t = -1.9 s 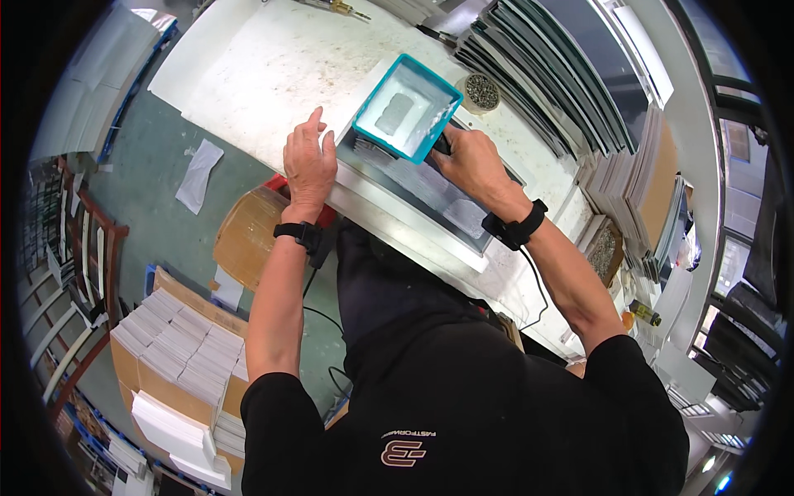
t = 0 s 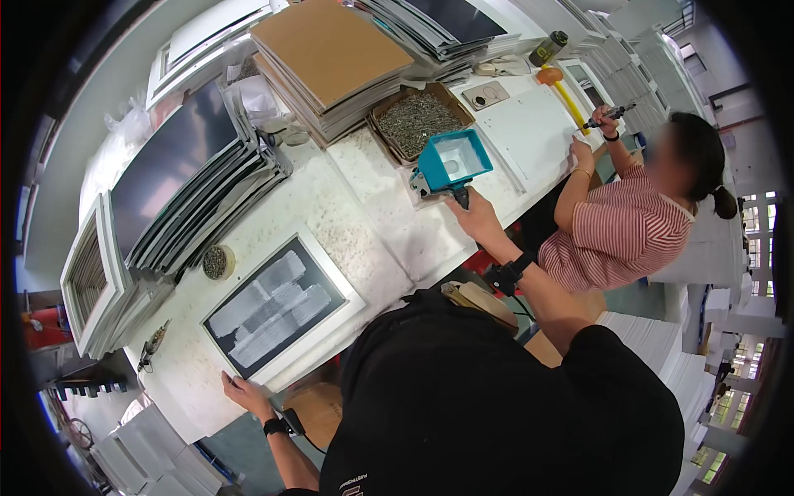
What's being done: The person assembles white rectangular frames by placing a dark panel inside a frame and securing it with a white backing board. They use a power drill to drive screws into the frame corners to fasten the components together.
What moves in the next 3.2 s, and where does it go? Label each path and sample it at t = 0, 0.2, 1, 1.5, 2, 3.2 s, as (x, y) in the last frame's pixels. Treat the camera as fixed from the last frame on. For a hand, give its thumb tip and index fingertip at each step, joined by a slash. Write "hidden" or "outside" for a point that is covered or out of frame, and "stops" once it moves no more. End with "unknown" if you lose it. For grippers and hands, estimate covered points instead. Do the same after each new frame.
white backing board with brown underside: (331, 52) (331, 52) (325, 48) (324, 41) (328, 20) (264, 364)
left hand: (234, 378)/(221, 373) (230, 375)/(215, 371) (345, 125)/(319, 102) (359, 127)/(326, 101) (354, 127)/(327, 96) (205, 416)/(206, 390)
right hand: (447, 200)/(460, 200) (438, 204)/(454, 200) (400, 67)/(404, 69) (408, 55)/(417, 52) (400, 14)/(398, 27) (382, 310)/(350, 324)

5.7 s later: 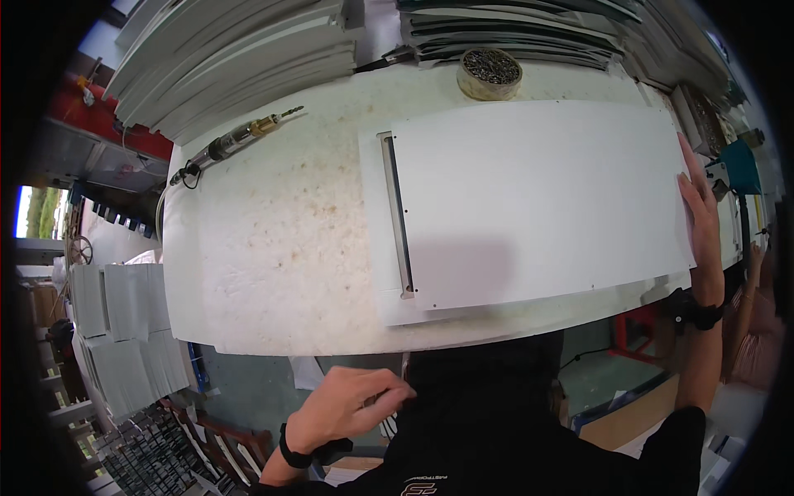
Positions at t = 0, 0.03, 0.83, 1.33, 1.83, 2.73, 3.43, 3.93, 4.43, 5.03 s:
white backing board with brown underside: (552, 202) (551, 201) (546, 198) (544, 198) (511, 197) (521, 191) (517, 190) (513, 185) (537, 179) (516, 214)
left hand: (397, 391)/(400, 383) (396, 381)/(399, 367) (397, 312)/(394, 284) (401, 320)/(394, 276) (386, 318)/(399, 280) (597, 185)/(593, 125) (505, 184)/(493, 116) (409, 199)/(393, 132) (405, 184)/(401, 130) (400, 178)/(384, 111)
right hand: (684, 176)/(678, 139) (684, 178)/(679, 141) (667, 168)/(660, 134) (666, 162)/(659, 129) (622, 173)/(625, 144) (605, 187)/(617, 148) (629, 240)/(638, 177) (584, 243)/(590, 163) (427, 287)/(434, 179) (424, 251)/(403, 128)

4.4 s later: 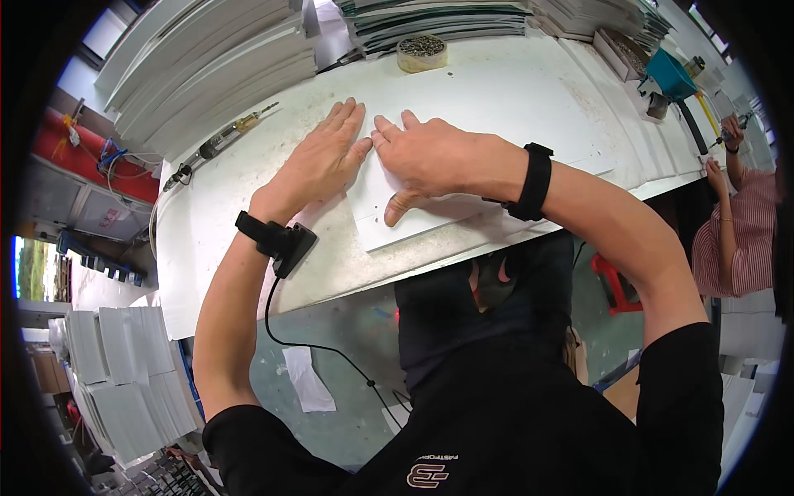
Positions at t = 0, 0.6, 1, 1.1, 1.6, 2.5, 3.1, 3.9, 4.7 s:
white backing board with brown underside: (478, 124) (469, 159) (456, 142) stops
silver pneumatic screwdriver: (220, 141) (220, 141) (220, 141) (220, 141) (205, 149) outside (614, 11) (617, 24) (619, 26)
handful of small screws: hidden hidden hidden hidden hidden hidden hidden (416, 51) (455, 102)
left hand: (366, 143)/(357, 106) (360, 139)/(341, 93) (310, 199)/(299, 159) (295, 212)/(287, 174) (282, 206)/(280, 179) outside (418, 57)/(423, 41) (409, 51)/(410, 46) (427, 71)/(427, 65)
right hand: (399, 223)/(389, 136) (392, 197)/(359, 106) (286, 131)/(279, 99) (258, 131)/(242, 108) (237, 143)/(228, 128) outside/(443, 2) (585, 20)/(563, 2) (592, 33)/(568, 10) (594, 35)/(566, 10)

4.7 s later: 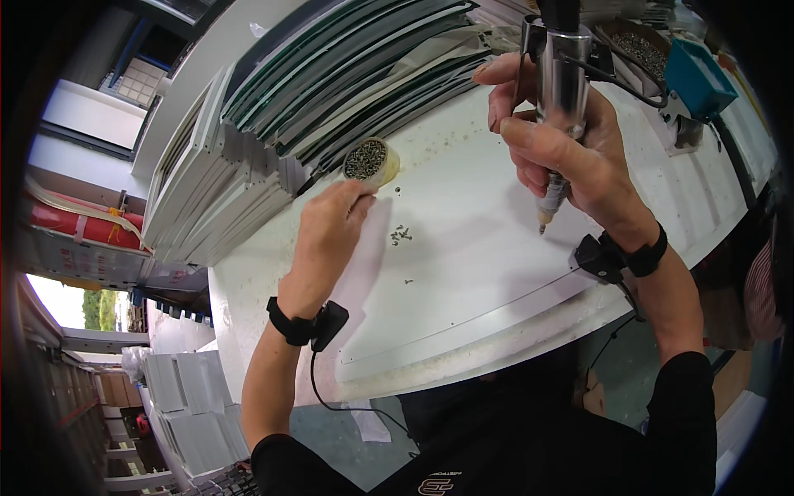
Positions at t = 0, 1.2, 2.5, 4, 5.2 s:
silver pneumatic screwdriver: (562, 87) (553, 133) (304, 368) (302, 368) (276, 370)
small metal screw: hidden (405, 260) (408, 345) (404, 338) (327, 376)
left hand: (369, 201)/(369, 190) (393, 266)/(387, 265) (361, 380)/(352, 368) (359, 378)/(349, 364) (363, 367)/(348, 351)
right hand: (514, 133)/(478, 79) (494, 158)/(476, 127) (195, 334)/(211, 335) (197, 338)/(210, 347) (192, 382)/(217, 381)

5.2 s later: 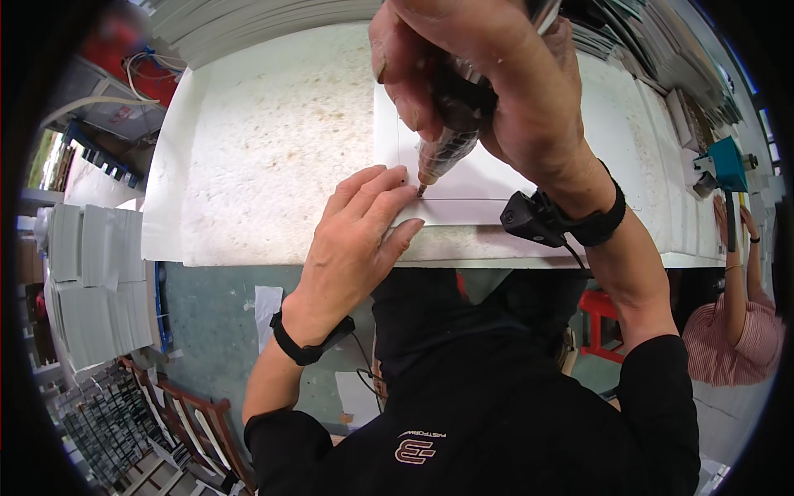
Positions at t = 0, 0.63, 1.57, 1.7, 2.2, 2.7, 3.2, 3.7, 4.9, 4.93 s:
silver pneumatic screwdriver: (459, 105) (447, 52) (699, 110) (702, 111) (670, 86) (622, 56) outside outside (630, 30) (647, 44)
small metal screw: hidden hidden hidden hidden (482, 166) (465, 160) (417, 54) (408, 57) stops
left hand: (409, 222)/(410, 188) (409, 228)/(408, 195) (519, 150)/(521, 142) (520, 149)/(521, 141) (495, 153)/(488, 145) (474, 151)/(462, 133) (402, 68)/(406, 52) (390, 69)/(399, 54) (483, 124)/(483, 110) (499, 130)/(499, 116)
right hand: outside/(398, 12) (338, 153)/(312, 127) (712, 62)/(684, 68) unknown

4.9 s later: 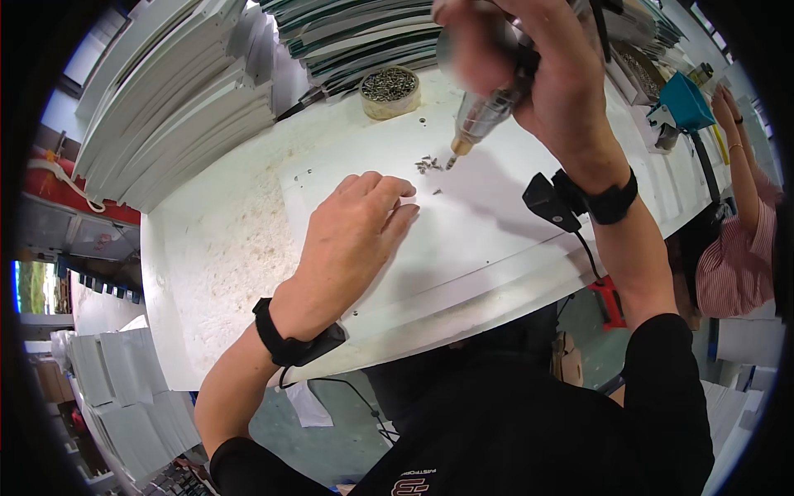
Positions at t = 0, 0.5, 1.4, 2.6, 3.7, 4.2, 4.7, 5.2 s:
white backing board with brown underside: (454, 193) (454, 193) (454, 193) (454, 193) (454, 193) (454, 193) (381, 252) (345, 241)
white frame with dark panel: hidden hidden hidden hidden hidden (429, 331) (486, 310) (423, 311)
silver pneumatic screwdriver: (506, 81) (646, 128) (669, 131) (582, 45) (542, 30) (563, 47) (565, 84) (549, 66)
small metal screw: (437, 191) (443, 192) (542, 190) (543, 94) hidden hidden hidden (419, 155)
left hand: (409, 213)/(406, 197) (428, 197)/(430, 189) (535, 193)/(527, 176) (508, 103)/(511, 92) (494, 139)/(485, 101) (440, 179)/(444, 134) (449, 353)/(437, 277) (387, 341)/(376, 283)
right hand: outside (661, 46)/(624, 75) (714, 78)/(687, 80) outside outside/(495, 12) outside/(538, 0) (586, 13)/(544, 18) outside/(532, 4)

